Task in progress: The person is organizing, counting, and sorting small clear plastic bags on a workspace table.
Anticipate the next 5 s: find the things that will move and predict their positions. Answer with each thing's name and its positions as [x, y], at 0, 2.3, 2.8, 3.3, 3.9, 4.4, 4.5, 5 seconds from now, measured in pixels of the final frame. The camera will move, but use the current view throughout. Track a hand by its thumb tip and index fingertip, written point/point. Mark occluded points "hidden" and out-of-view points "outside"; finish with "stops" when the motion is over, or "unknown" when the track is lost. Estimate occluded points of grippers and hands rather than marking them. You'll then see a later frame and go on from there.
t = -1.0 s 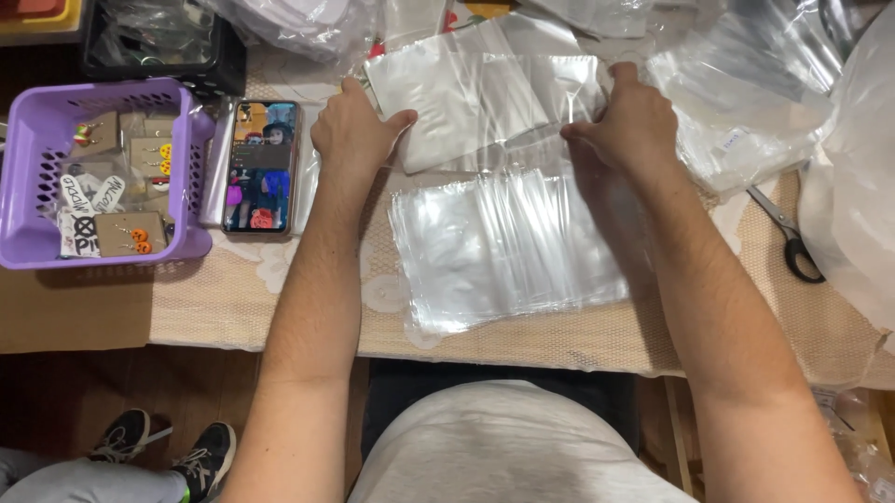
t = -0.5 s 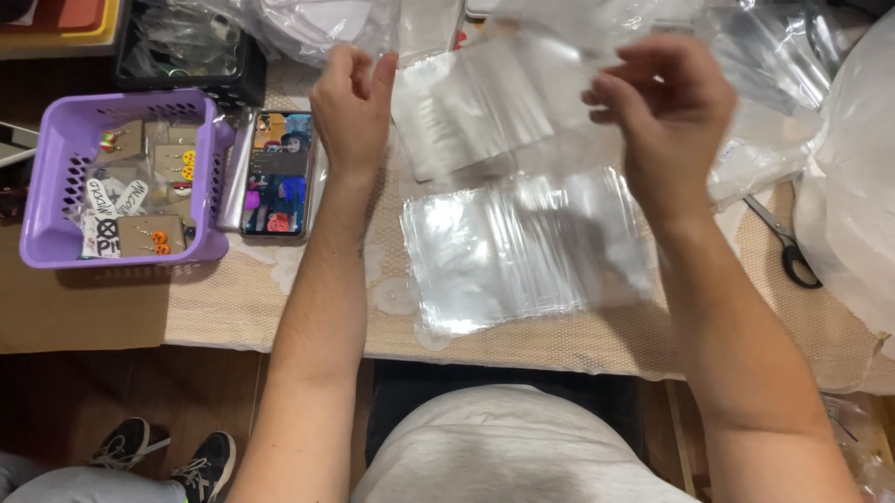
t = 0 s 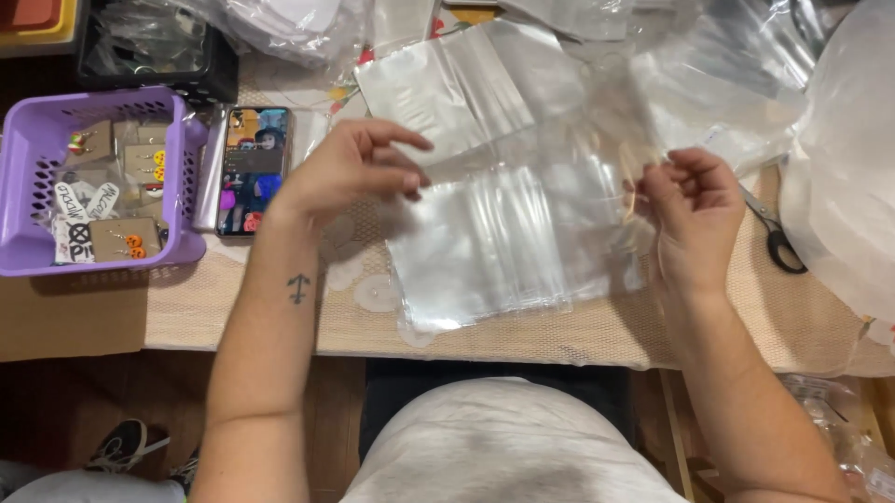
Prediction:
clear plastic bag: [531, 203] [453, 100] [428, 105] [209, 53] [220, 63] [488, 209] [508, 229] [504, 231]
clear plastic bag: [531, 203] [462, 106] [455, 123] [520, 216] [515, 214] hidden hidden hidden
right hand: [647, 169]/[672, 158] [544, 118]/[595, 77] [538, 121]/[552, 100] [561, 123]/[551, 132] [517, 137]/[508, 103] [637, 164]/[648, 104] [632, 179]/[630, 131] [588, 178]/[617, 135]

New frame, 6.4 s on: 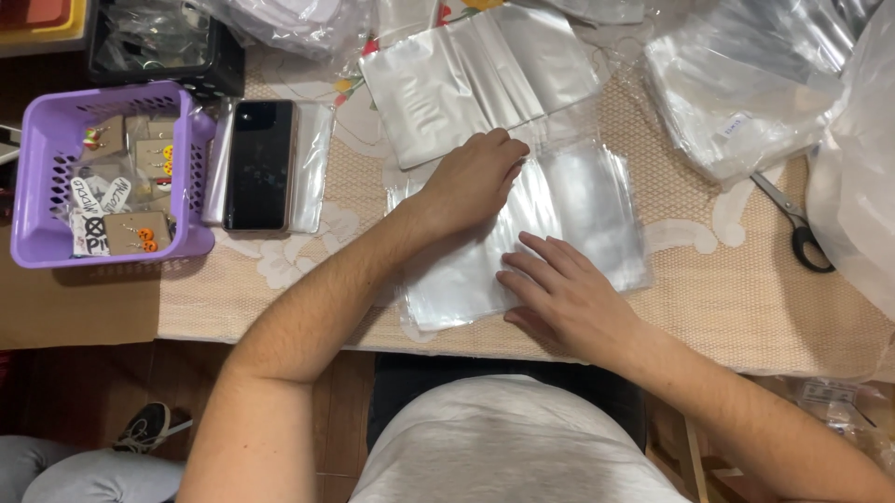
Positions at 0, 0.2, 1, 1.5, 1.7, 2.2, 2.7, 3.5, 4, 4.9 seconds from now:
clear plastic bag: [482, 87] [481, 85] [488, 96] [506, 234] [508, 235] [508, 235] [508, 235] hidden hidden hidden
clear plastic bag: hidden hidden hidden [475, 91] [475, 91] [478, 83] [473, 79] [507, 232] [514, 237] hidden
clear plastic bag: hidden hidden hidden hidden hidden hidden hidden [473, 84] [472, 83] [496, 210]
left hand: [515, 166]/[520, 162] [485, 150]/[495, 137] [446, 117]/[442, 130] [450, 290]/[451, 296] [479, 278]/[461, 280] [448, 150]/[446, 159] [402, 135]/[426, 130] [487, 290]/[476, 278] [415, 174]/[421, 180] [392, 176]/[423, 165]
right hand: [499, 315]/[493, 272] [496, 316]/[494, 268] [531, 165]/[549, 88] [611, 243]/[596, 223] [620, 273]/[586, 238] [528, 146]/[528, 110] [528, 101]/[542, 107] [570, 273]/[580, 245] [544, 118]/[544, 122] [556, 122]/[565, 134]

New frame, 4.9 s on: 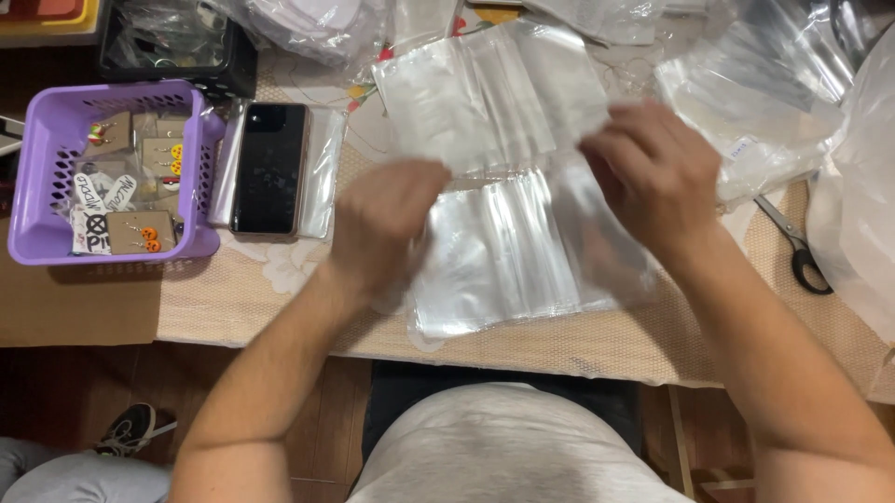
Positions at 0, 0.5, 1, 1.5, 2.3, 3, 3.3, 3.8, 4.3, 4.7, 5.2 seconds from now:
clear plastic bag: [515, 224] [516, 243] [519, 248] [519, 248] hidden hidden hidden hidden hidden hidden hidden
clear plastic bag: hidden [492, 100] [492, 100] [494, 97] [514, 247] [523, 248] [523, 248] hidden hidden hidden hidden
clear plastic bag: hidden hidden hidden hidden hidden [491, 91] [494, 94] [505, 255] [521, 263] [522, 260] [528, 248]
clear plastic bag: hidden hidden hidden hidden hidden hidden hidden hidden [493, 100] [493, 101] [510, 134]
left hand: [415, 186]/[446, 177] [484, 306]/[482, 283] [482, 170]/[470, 144] [451, 146]/[449, 151] [477, 274]/[465, 294] [435, 166]/[440, 173] [456, 138]/[443, 143] [476, 218]/[463, 230] [429, 182]/[438, 172] [426, 178]/[421, 166] [412, 108]/[424, 120]
right hand: [580, 139]/[588, 152] [576, 283]/[587, 251] [532, 152]/[523, 123] [529, 145]/[527, 121] [609, 245]/[583, 222] [587, 281]/[597, 235] [562, 245]/[567, 206] [574, 159]/[574, 145] [607, 288]/[593, 266] [560, 354]/[538, 281] [533, 289]/[520, 240]

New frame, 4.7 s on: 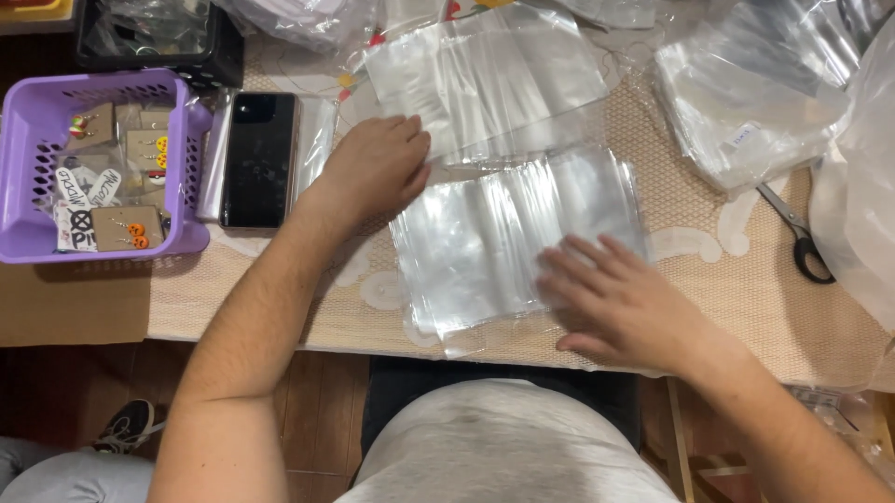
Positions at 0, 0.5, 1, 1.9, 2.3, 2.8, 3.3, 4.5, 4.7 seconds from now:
clear plastic bag: [487, 91] [504, 125] [515, 159] [521, 143] [201, 164] [157, 186] [171, 185] [346, 155] [225, 114]
clear plastic bag: hidden [504, 125] [516, 159] [528, 151] [581, 222] [554, 224] [544, 195] [506, 228] [507, 228]
left hand: [418, 171]/[413, 159] [402, 98]/[414, 110] [447, 193]/[410, 109] [368, 112]/[404, 110] [97, 149]/[133, 139] [25, 212]/[48, 192] [26, 211]/[48, 196] [278, 162]/[252, 159] [93, 182]/[68, 177]
right hand: [556, 349]/[534, 276] [529, 284]/[515, 233] [574, 175]/[552, 139] [670, 45]/[665, 41] [578, 93]/[576, 100] [514, 145]/[512, 145] [553, 77]/[540, 82] [543, 168]/[547, 156] [562, 180]/[563, 167]

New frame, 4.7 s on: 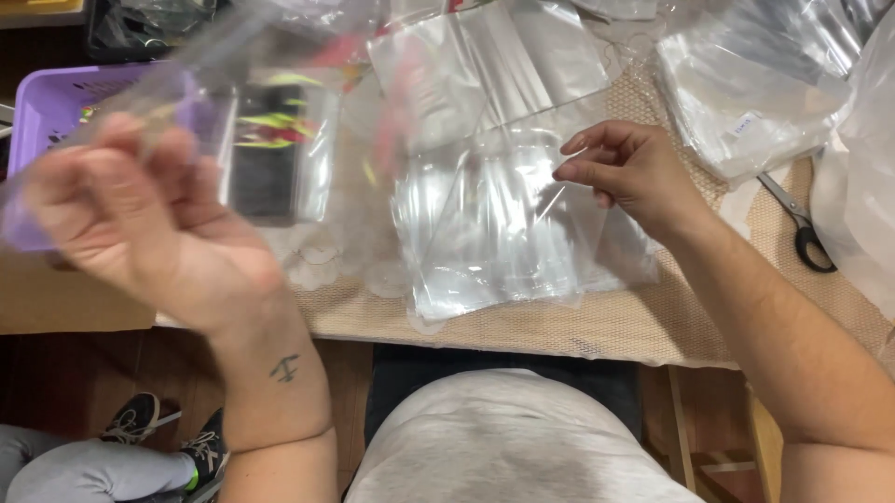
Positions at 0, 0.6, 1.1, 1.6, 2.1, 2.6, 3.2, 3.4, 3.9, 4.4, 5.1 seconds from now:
clear plastic bag: [238, 98] [460, 194] [507, 219] [513, 220] [526, 231] [526, 231] hidden hidden hidden hidden hidden
clear plastic bag: [510, 217] [534, 225] hidden hidden hidden hidden hidden hidden hidden hidden hidden
clear plastic bag: hidden hidden [496, 68] [496, 68] [494, 62] [487, 72] [532, 183] [521, 210] [537, 222] [537, 222] hidden
clear plastic bag: hidden hidden hidden hidden hidden hidden hidden [498, 61] [498, 61] [504, 74] [512, 103]
left hand: [114, 159]/[90, 155] [454, 209]/[437, 206] [377, 200]/[385, 157] [418, 223]/[377, 161] [467, 134]/[461, 140] [484, 134]/[460, 139] [442, 131]/[453, 128] [464, 253]/[468, 253] [545, 125]/[530, 116] [557, 169]/[539, 139] [517, 143]/[512, 82]
right hand: [565, 168]/[566, 156] [588, 188]/[500, 147] [607, 215]/[603, 160] [600, 198]/[634, 135] [557, 98]/[562, 101] [544, 85]/[572, 81] [645, 119]/[627, 131] [619, 249]/[607, 243] [518, 346]/[511, 300] [513, 303]/[515, 259] [522, 309]/[521, 267]

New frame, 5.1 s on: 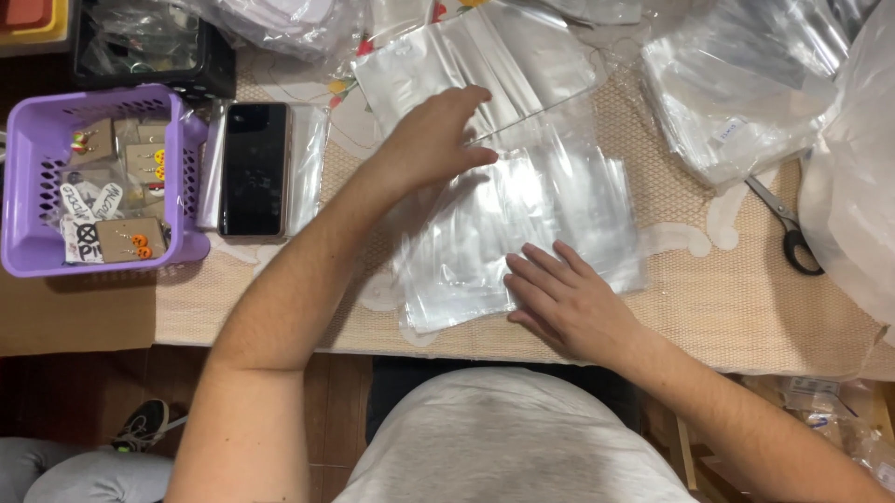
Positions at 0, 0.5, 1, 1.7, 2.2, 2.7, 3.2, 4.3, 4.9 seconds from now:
clear plastic bag: [489, 119] [504, 219] [505, 219] [513, 221] [514, 224] [516, 223] [522, 235] stops
left hand: [497, 157]/[490, 96] [418, 304]/[413, 231] [425, 244]/[416, 224] [383, 236]/[368, 200] [402, 238]/[381, 199] [394, 189]/[389, 174] [532, 161]/[507, 153] [484, 142]/[486, 126] [465, 135]/[467, 137]
right hand: [507, 321]/[505, 279] [502, 294]/[506, 243] [504, 288]/[505, 246] [508, 288]/[512, 250] [503, 300]/[504, 263] [498, 326]/[492, 274] [514, 322]/[506, 268] [510, 313]/[508, 266] [510, 313]/[509, 267]

